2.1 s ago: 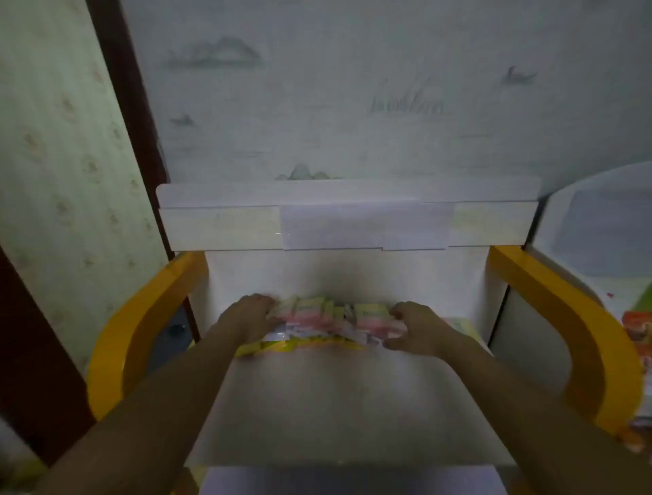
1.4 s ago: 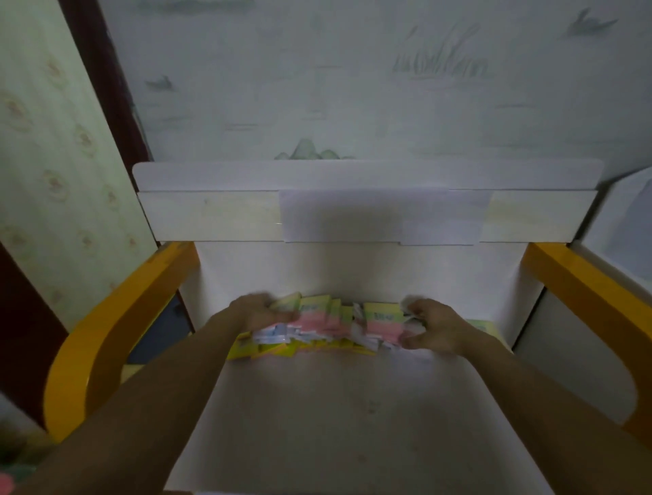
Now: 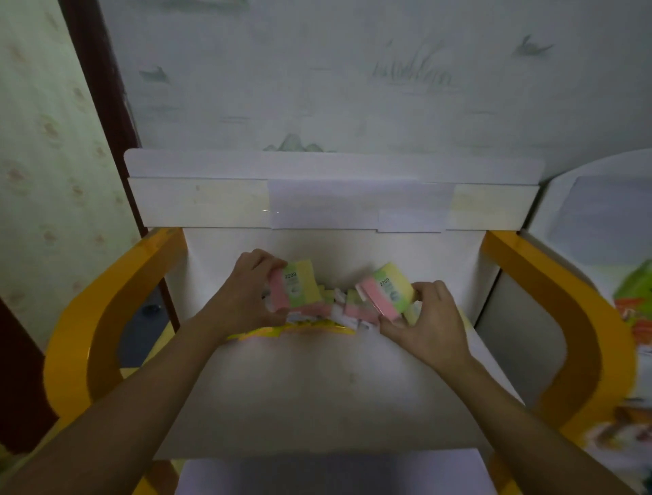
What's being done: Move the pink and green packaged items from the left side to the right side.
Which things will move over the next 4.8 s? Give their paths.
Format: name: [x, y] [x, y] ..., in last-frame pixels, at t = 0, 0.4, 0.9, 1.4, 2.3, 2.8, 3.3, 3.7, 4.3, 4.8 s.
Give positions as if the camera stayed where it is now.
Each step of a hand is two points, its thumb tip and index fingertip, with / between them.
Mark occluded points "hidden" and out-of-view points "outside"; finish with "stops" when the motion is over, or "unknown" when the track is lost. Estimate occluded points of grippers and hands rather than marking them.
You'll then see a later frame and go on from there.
pink and green packet: [387, 291] [451, 365] [482, 387] [475, 389] hidden hidden hidden hidden hidden hidden
pink and green packet: [293, 285] [336, 317] [400, 351] [420, 341] [478, 386] [469, 386] stops
left hand: [290, 314]/[286, 265] [327, 346]/[325, 298] [402, 385]/[390, 330] [430, 372]/[411, 324] [495, 418]/[459, 366] [474, 410]/[449, 351] [403, 372]/[391, 339] [318, 378]/[310, 345] [285, 316]/[268, 292] [320, 301]/[291, 291]
right hand: [380, 322]/[407, 297] [437, 381]/[477, 378] [465, 397]/[500, 402] [464, 408]/[498, 390] [551, 483]/[558, 450] [548, 475]/[548, 430] [490, 438]/[495, 397] [375, 407]/[398, 373] [329, 383]/[358, 355] [367, 387]/[396, 361]

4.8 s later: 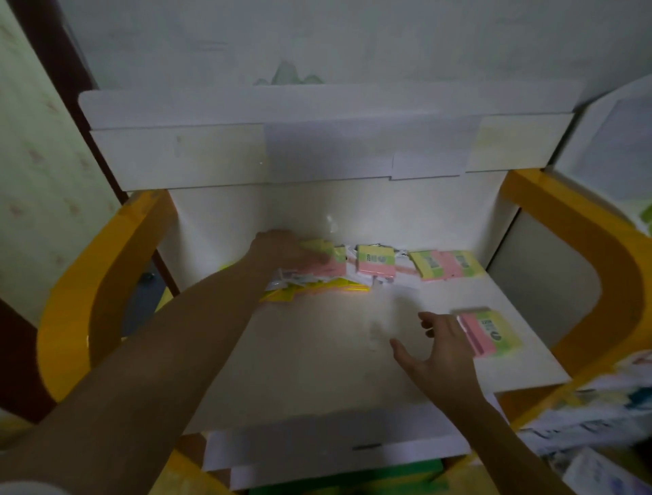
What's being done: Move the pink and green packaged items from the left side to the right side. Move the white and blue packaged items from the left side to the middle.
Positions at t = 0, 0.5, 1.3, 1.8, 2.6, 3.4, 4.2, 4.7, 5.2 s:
pink and green packet: [376, 260] [376, 260] [374, 259] [384, 244] [446, 289] [493, 326] hidden hidden hidden
pink and green packet: [315, 255] [303, 250] [278, 259] [276, 243] [353, 271] [419, 281] [494, 328] stops
left hand: [333, 259]/[297, 250] [320, 262]/[285, 252] [283, 288]/[273, 237] [281, 272]/[267, 223] [350, 301]/[343, 253] [431, 313]/[413, 262] [511, 350]/[493, 297] [489, 328]/[464, 289] [341, 318]/[327, 303]
right hand: [392, 344]/[419, 314] [389, 319]/[410, 292] [380, 286]/[384, 245] [378, 269]/[404, 245] [431, 310]/[469, 290] [485, 332]/[522, 323] [558, 395]/[590, 382] [545, 365]/[576, 331] [438, 355]/[460, 310]

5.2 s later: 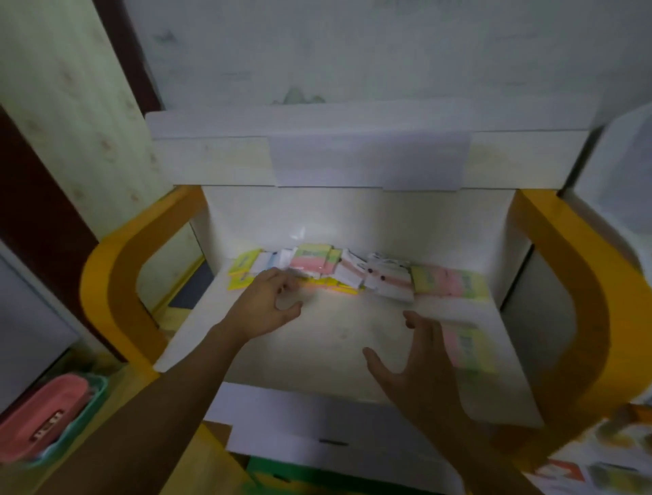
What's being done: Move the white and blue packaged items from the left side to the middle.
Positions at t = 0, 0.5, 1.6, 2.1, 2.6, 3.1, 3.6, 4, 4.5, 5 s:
white and blue packet: [266, 262] [266, 262] [266, 262] [266, 262] [268, 258] [269, 261] [262, 257] [242, 238] [265, 244] [270, 289]
white and pink packet: [394, 281] [394, 281] [394, 281] [394, 281] [382, 279] [377, 285] [374, 286] [364, 278] [362, 292] [385, 338]
left hand: [299, 306]/[295, 292] [247, 274]/[232, 262] [275, 267]/[248, 273] [280, 265]/[252, 263] [285, 268]/[258, 259] [285, 280]/[255, 259] [265, 276]/[247, 256] [240, 254]/[227, 230] [262, 262]/[248, 235] [273, 309]/[247, 284]
right hand: [368, 353]/[404, 318] [275, 321]/[308, 295] [364, 282]/[407, 300] [368, 275]/[401, 294] [359, 279]/[394, 299] [351, 281]/[388, 301] [349, 281]/[389, 308] [341, 285]/[386, 293] [340, 304]/[385, 304] [362, 345]/[419, 343]

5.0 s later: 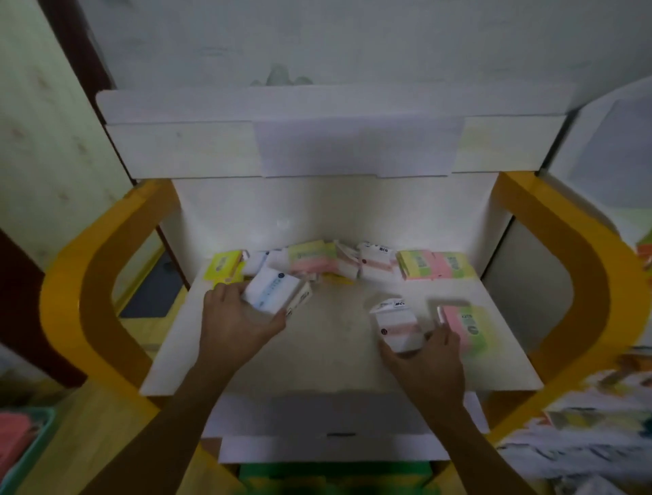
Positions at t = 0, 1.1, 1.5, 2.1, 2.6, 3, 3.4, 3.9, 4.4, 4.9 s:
white and blue packet: [273, 291] [281, 323] [307, 343] [306, 335] stops
yellow packet: [223, 266] [223, 266] [223, 266] [223, 266] [223, 266] [223, 266] [223, 266] [225, 264] [230, 238] [218, 228]
pink and green packet: [311, 256] [311, 256] [311, 256] [311, 256] [311, 256] [311, 256] [311, 256] [311, 256] [313, 259] [298, 242]
left hand: [284, 312]/[247, 287] [298, 338]/[254, 331] [295, 366]/[279, 302] [309, 367]/[276, 338] [295, 320]/[254, 329] [245, 318]/[212, 321] [228, 277]/[200, 300] [238, 258]/[211, 279] [237, 254]/[206, 251] [225, 242]/[188, 235]
right hand: [380, 338]/[432, 329] [376, 341]/[418, 343] [393, 351]/[424, 344] [400, 355]/[425, 341] [405, 342]/[437, 323] [375, 334]/[403, 312] [306, 314]/[337, 293] [311, 301]/[342, 285] [320, 275]/[323, 232] [299, 267]/[314, 235]

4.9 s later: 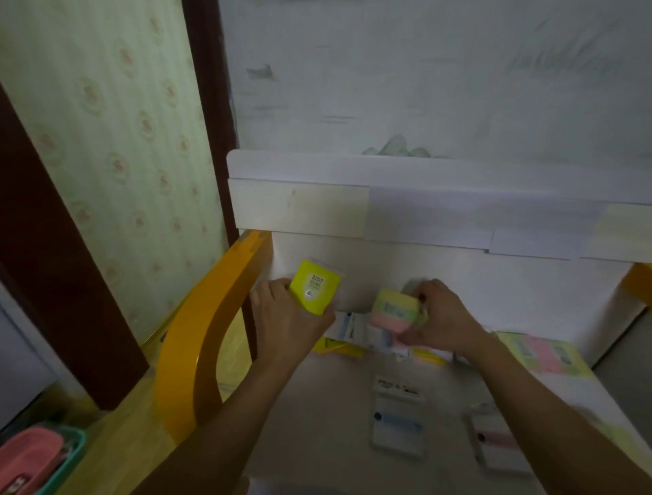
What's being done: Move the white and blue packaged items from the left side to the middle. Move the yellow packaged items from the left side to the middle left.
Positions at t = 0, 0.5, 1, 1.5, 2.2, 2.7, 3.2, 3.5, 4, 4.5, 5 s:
yellow packet: [315, 286] [330, 294] [382, 336] [427, 386] [379, 401] [294, 401] [305, 399] [312, 399] [307, 402] stops
pink and green packet: [395, 311] [427, 326] [572, 384] [651, 434] [634, 447] [622, 456] stops
yellow packet: hidden hidden [310, 335] [310, 335] [310, 335] [310, 335] [310, 335] [310, 335] [312, 329] [303, 320] [302, 318]
left hand: [330, 306]/[292, 293] [348, 313]/[308, 298] [408, 361]/[365, 348] [464, 416]/[412, 403] [420, 427]/[361, 422] [320, 425]/[267, 423] [329, 421]/[277, 422] [333, 387]/[272, 394] [340, 335]/[300, 343] [325, 334]/[275, 338] [318, 340]/[273, 324]
right hand: [399, 342]/[415, 306] [412, 352]/[453, 328] [547, 404]/[608, 398] [624, 440]/outside [593, 448]/[624, 437] [399, 449]/[425, 424] [400, 431]/[421, 409] [426, 427]/[447, 405] [489, 430]/[520, 415] [398, 338]/[453, 332] [425, 360]/[415, 324]

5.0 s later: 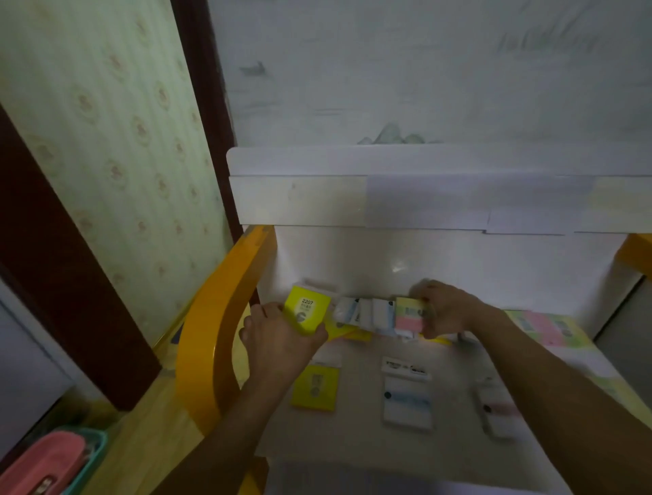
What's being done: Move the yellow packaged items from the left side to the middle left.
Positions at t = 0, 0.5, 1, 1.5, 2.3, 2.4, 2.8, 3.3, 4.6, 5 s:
yellow packet: [307, 307] [313, 293] [312, 369] [329, 382] [321, 383] stops
pink and green packet: [411, 315] [433, 283] [437, 332] [437, 353] outside outside [624, 399] [619, 404] stops
white and blue packet: [348, 311] [348, 311] [348, 311] [348, 311] [348, 311] [348, 311] [348, 311] [348, 311] [389, 318] [394, 316]
left hand: [324, 326]/[279, 314] [333, 313]/[285, 300] [337, 379]/[281, 377] [339, 365]/[304, 353] [515, 395]/[480, 366] [528, 397]/[493, 368] [517, 390]/[488, 365] [523, 381]/[487, 359] [388, 334]/[380, 294] [392, 334]/[381, 298]
right hand: [428, 339]/[417, 306] [415, 310]/[458, 284] [414, 353]/[463, 333] [415, 374]/[469, 352] outside outside [607, 403]/outside [631, 381]/outside [434, 344]/[466, 329] [480, 348]/[510, 332]

